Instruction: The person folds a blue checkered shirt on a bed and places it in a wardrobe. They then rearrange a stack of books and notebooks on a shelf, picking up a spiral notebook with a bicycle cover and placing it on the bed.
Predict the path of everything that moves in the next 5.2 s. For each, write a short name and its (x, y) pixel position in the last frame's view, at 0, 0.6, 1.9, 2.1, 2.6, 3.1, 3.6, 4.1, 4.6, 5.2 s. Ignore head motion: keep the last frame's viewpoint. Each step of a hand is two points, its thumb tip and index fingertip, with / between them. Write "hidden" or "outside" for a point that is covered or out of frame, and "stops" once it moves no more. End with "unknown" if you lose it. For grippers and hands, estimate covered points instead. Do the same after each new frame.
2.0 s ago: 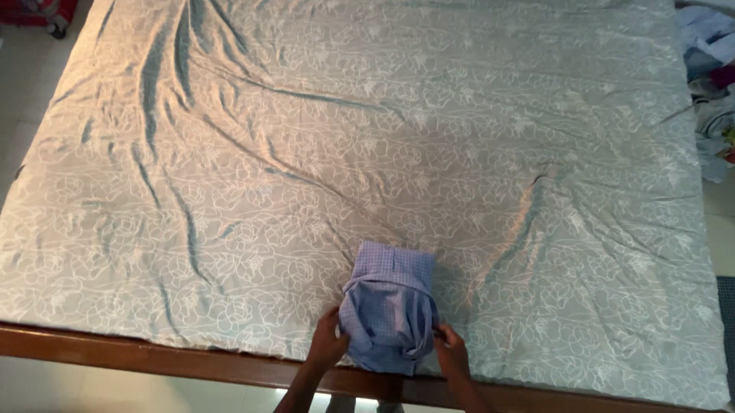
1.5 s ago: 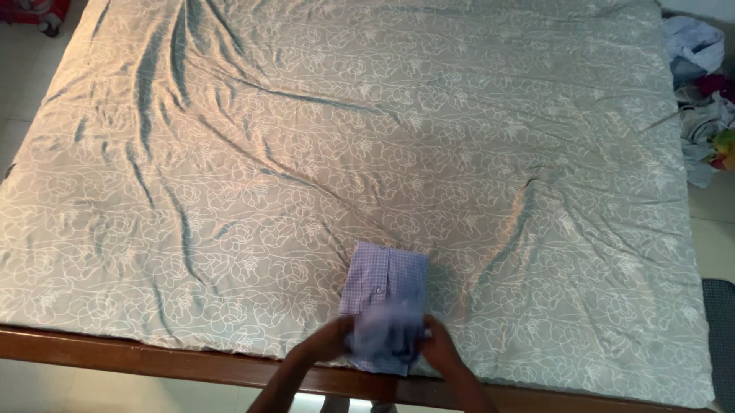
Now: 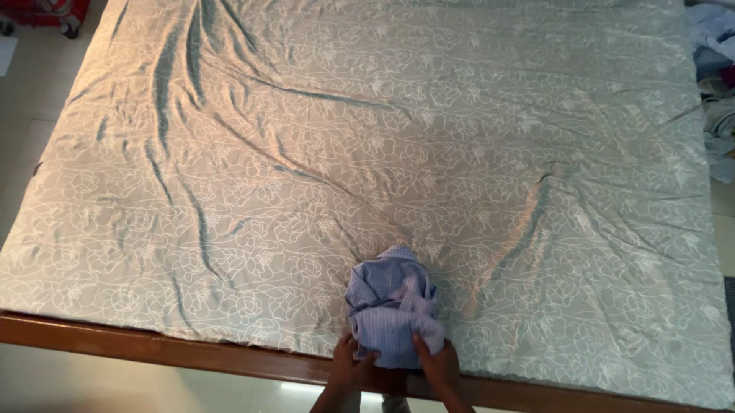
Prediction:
blue checkered shirt: (394, 310) (387, 301) (376, 294) (368, 306) (369, 308) (373, 310) (376, 321) (382, 329) (380, 334) (353, 331)
left hand: (377, 351)/(363, 332) (364, 307)/(338, 310) (330, 296)/(319, 305) (335, 305)/(330, 313) (349, 314)/(343, 306) (353, 321)/(349, 319) (346, 334)/(341, 323) (340, 336)/(334, 325) (359, 333)/(357, 332) (310, 351)/(312, 326)
right hand: (414, 338)/(427, 340) (380, 332)/(405, 291) (404, 312)/(399, 304) (401, 328)/(406, 326) (391, 314)/(407, 293) (411, 311)/(414, 313) (404, 318)/(420, 304) (411, 327)/(432, 305) (400, 323)/(402, 323) (396, 333)/(403, 307)

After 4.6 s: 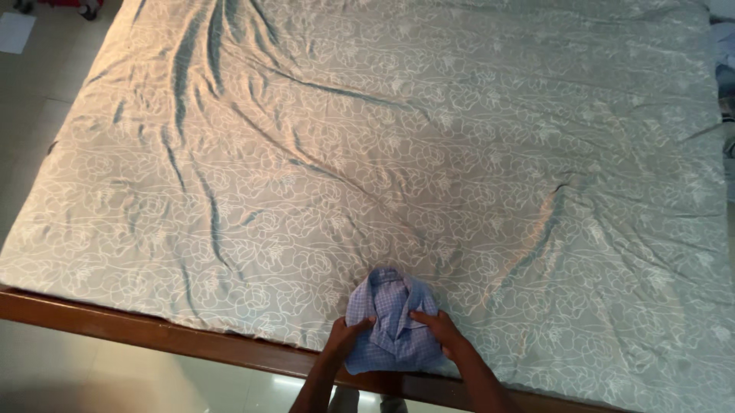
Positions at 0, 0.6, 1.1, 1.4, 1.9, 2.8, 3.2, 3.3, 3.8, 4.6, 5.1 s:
blue checkered shirt: (392, 322) (372, 318) (343, 378) outside outside outside outside outside outside outside hidden
left hand: (371, 320)/(368, 319) (330, 334)/(330, 309) outside/(264, 385) outside outside outside outside outside outside unknown
right hand: (413, 313)/(413, 313) (416, 324)/(420, 299) (401, 368)/(390, 313) (363, 405)/(338, 350) outside outside outside outside outside outside unknown

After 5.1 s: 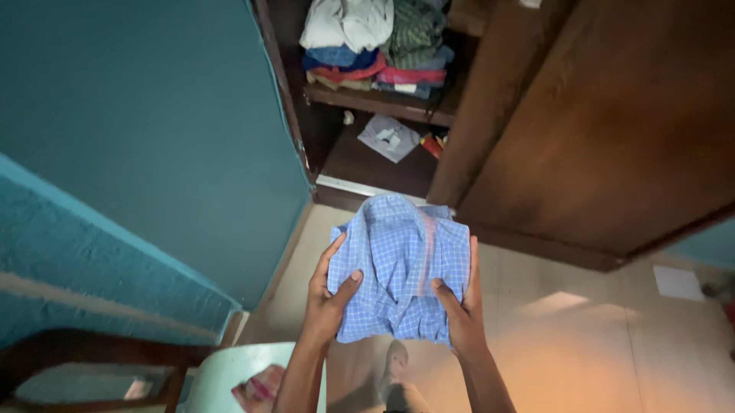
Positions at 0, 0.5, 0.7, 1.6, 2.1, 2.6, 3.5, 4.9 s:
blue checkered shirt: (399, 272) (366, 133) (352, 101) (305, 27) (303, 22) (301, 17) (294, 15) (290, 10)
left hand: (360, 273)/(345, 237) (337, 139)/(323, 121) (325, 108)/(313, 93) (283, 30)/(277, 22) (284, 25)/(279, 20) (284, 19)/(279, 15) (278, 18)/(268, 6) (274, 7)/outside
right hand: (435, 281)/(467, 239) (397, 139)/(418, 107) (381, 108)/(401, 80) (327, 36)/(347, 22) (322, 29)/(341, 17) (319, 24)/(336, 12) (313, 20)/(322, 1) (309, 10)/outside

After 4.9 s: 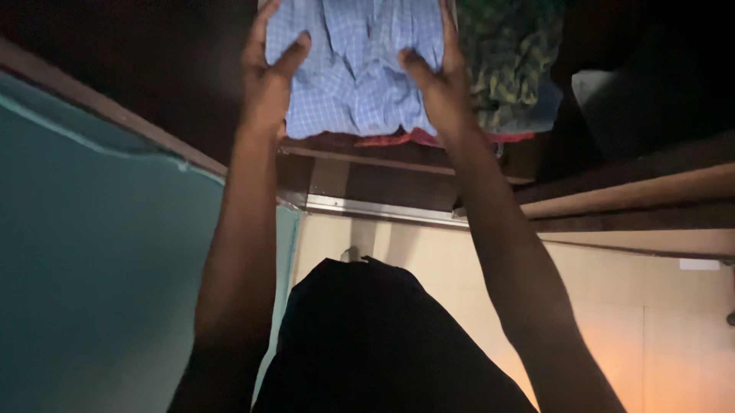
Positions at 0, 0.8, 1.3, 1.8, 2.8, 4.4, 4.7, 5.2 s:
blue checkered shirt: (356, 60) (532, 102) stops
left hand: (308, 44)/outside (350, 14)/outside (406, 9)/outside (442, 59)/outside outside outside unknown
right hand: (408, 59)/(439, 4) (414, 36)/outside (462, 43)/outside (568, 106)/(643, 40) outside unknown

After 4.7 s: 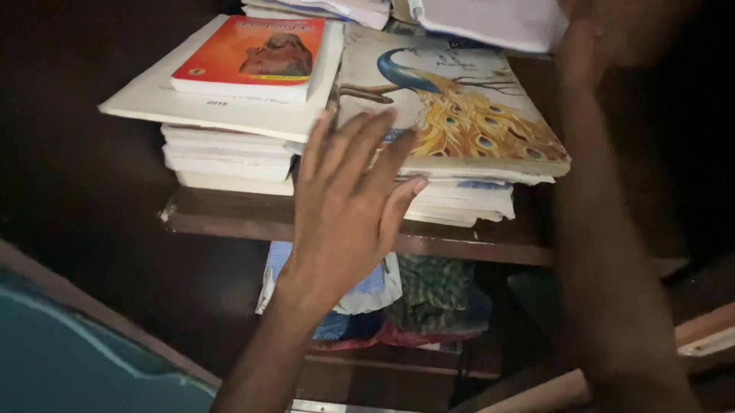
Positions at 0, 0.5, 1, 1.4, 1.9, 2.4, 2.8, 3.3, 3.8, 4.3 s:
white spiral-bound notebook: (488, 18) (450, 22) outside stops
peacock cover notebook: (448, 103) (448, 103) (463, 154) (461, 179) (477, 186) (516, 130) (474, 166) (487, 163) (439, 17) (426, 3)
pale blue Rolex advert paper: hidden hidden hidden hidden hidden hidden hidden hidden (463, 92) (440, 75)
left hand: (420, 182)/(409, 133) (417, 203)/(393, 150) (416, 233)/(379, 164) (414, 277)/(396, 205) (422, 279)/(401, 208) (354, 247)/(351, 172) (347, 228)/(358, 167) (405, 245)/(400, 182) (407, 187)/(382, 120) (394, 128)/(358, 75)
right hand: outside (518, 65)/(536, 64) (504, 195)/(517, 159) (536, 193)/(532, 178) (552, 198)/(530, 184) (641, 154)/(612, 81) (572, 140)/(551, 123) (591, 170)/(578, 97) (519, 12)/(503, 23) (474, 41)/outside

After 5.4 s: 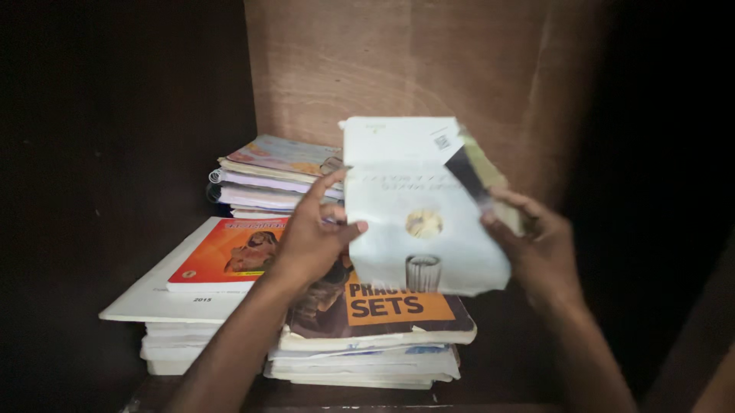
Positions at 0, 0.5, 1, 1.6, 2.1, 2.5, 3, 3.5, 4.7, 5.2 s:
white spiral-bound notebook: (448, 188) (448, 188) (448, 188) (448, 188) (446, 212) (444, 227) (395, 265) (406, 263) (424, 289) (462, 312)
peacock cover notebook: hidden hidden (405, 181) (462, 171) (453, 169) (468, 169) (468, 65) hidden (415, 276) (447, 298)
pale blue Rolex advert paper: (425, 206) (418, 190) (446, 120) (437, 185) (418, 179) (427, 189) (441, 174) (434, 152) (423, 230) (463, 249)
left hand: (366, 227)/(344, 175) (348, 181)/(340, 142) (354, 199)/(353, 178) (399, 222)/(412, 149) (386, 203)/(399, 186) (394, 235)/(409, 200) (397, 174)/(369, 175) (400, 175)/(375, 138) (385, 214)/(379, 203) (424, 227)/(410, 212)
right hand: (484, 218)/(490, 196) (459, 166)/(460, 153) (510, 108)/(520, 86) (474, 182)/(473, 195) (462, 189)/(456, 192) (460, 196)/(453, 202) (480, 204)/(491, 186) (500, 189)/(504, 164) (498, 234)/(480, 234) (524, 261)/(513, 273)

